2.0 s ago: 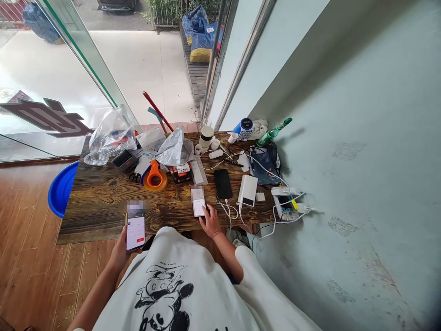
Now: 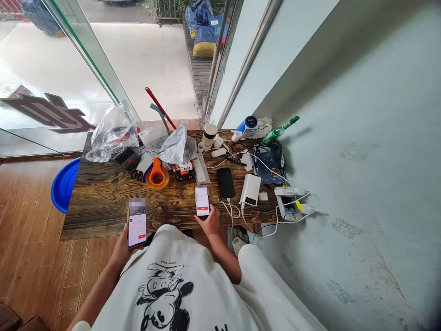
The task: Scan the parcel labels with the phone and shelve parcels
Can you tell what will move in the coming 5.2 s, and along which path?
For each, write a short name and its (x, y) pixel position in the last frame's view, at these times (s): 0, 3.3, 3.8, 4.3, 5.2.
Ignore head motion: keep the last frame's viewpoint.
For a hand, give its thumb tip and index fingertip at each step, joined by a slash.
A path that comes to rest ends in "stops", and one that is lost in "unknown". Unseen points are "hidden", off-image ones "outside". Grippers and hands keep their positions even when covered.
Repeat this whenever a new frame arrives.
dark-edged smartphone: (202, 200) hidden hidden hidden outside

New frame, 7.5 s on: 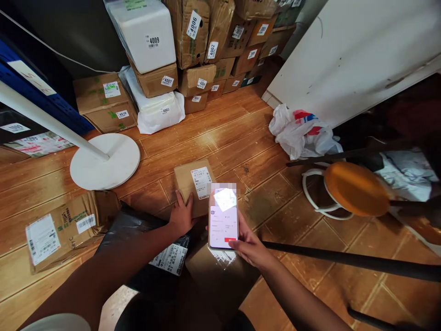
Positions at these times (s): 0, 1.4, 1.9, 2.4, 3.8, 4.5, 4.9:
dark-edged smartphone: (223, 217) (209, 210) (210, 211) (215, 212) (241, 233) (261, 234) (243, 230)
small brown cardboard box: (194, 184) hidden hidden (192, 178) (197, 187) (252, 176) (252, 176)
right hand: (227, 242)/(224, 205) (209, 229)/(210, 198) (210, 229)/(211, 199) (217, 237)/(216, 203) (245, 261)/(240, 220) (274, 260)/(263, 221) (252, 249)/(245, 217)

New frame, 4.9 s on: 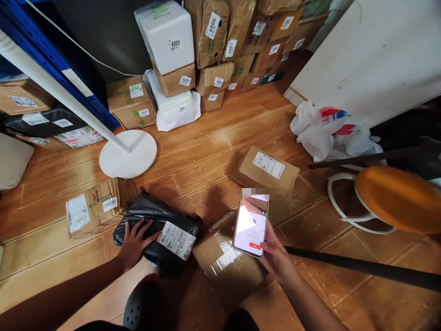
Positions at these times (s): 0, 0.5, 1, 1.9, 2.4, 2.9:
dark-edged smartphone: (252, 223) (225, 220) (213, 226) (217, 229) (236, 231) (272, 225)
black plastic mailer parcel: (160, 234) (192, 189) (193, 185) (193, 185) (193, 185) hidden
left hand: (140, 241)/(159, 233) (181, 188)/(198, 189) (163, 214)/(171, 202) (161, 221)/(170, 205) (176, 217)/(173, 199) unknown
right hand: (259, 241)/(255, 212) (232, 224)/(227, 206) (222, 219)/(213, 212) (220, 247)/(219, 213) (237, 253)/(237, 219) (291, 235)/(271, 213)

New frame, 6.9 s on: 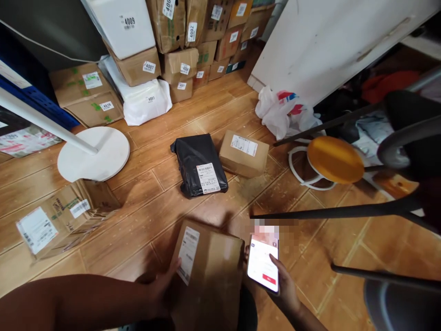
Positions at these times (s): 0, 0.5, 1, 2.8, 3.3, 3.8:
dark-edged smartphone: (264, 257) (248, 238) (183, 210) (142, 205) (144, 204) (153, 205)
larger taped cardboard box: hidden (206, 278) (160, 237) (142, 177) stops
right hand: (267, 255)/(251, 251) (247, 232)/(237, 235) (179, 217)/(177, 207) (145, 192)/(143, 191) (146, 195)/(145, 190) (154, 227)/(152, 195)

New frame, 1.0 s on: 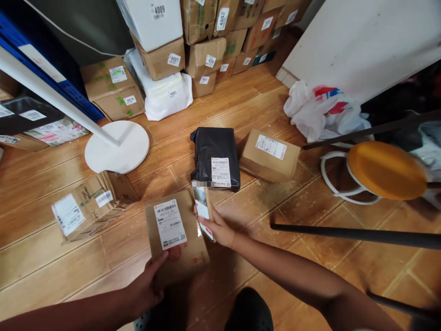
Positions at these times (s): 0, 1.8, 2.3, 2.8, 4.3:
dark-edged smartphone: (203, 211) (165, 204) (167, 204) (175, 205) (178, 227)
larger taped cardboard box: (176, 235) (164, 174) stops
crumpled cardboard box with green tape: (91, 204) (91, 204) (91, 204) (91, 204) (137, 230)
right hand: (199, 219)/(196, 207) (170, 192)/(165, 189) (171, 195)/(167, 189) (176, 228)/(173, 194) (184, 241)/(179, 208)

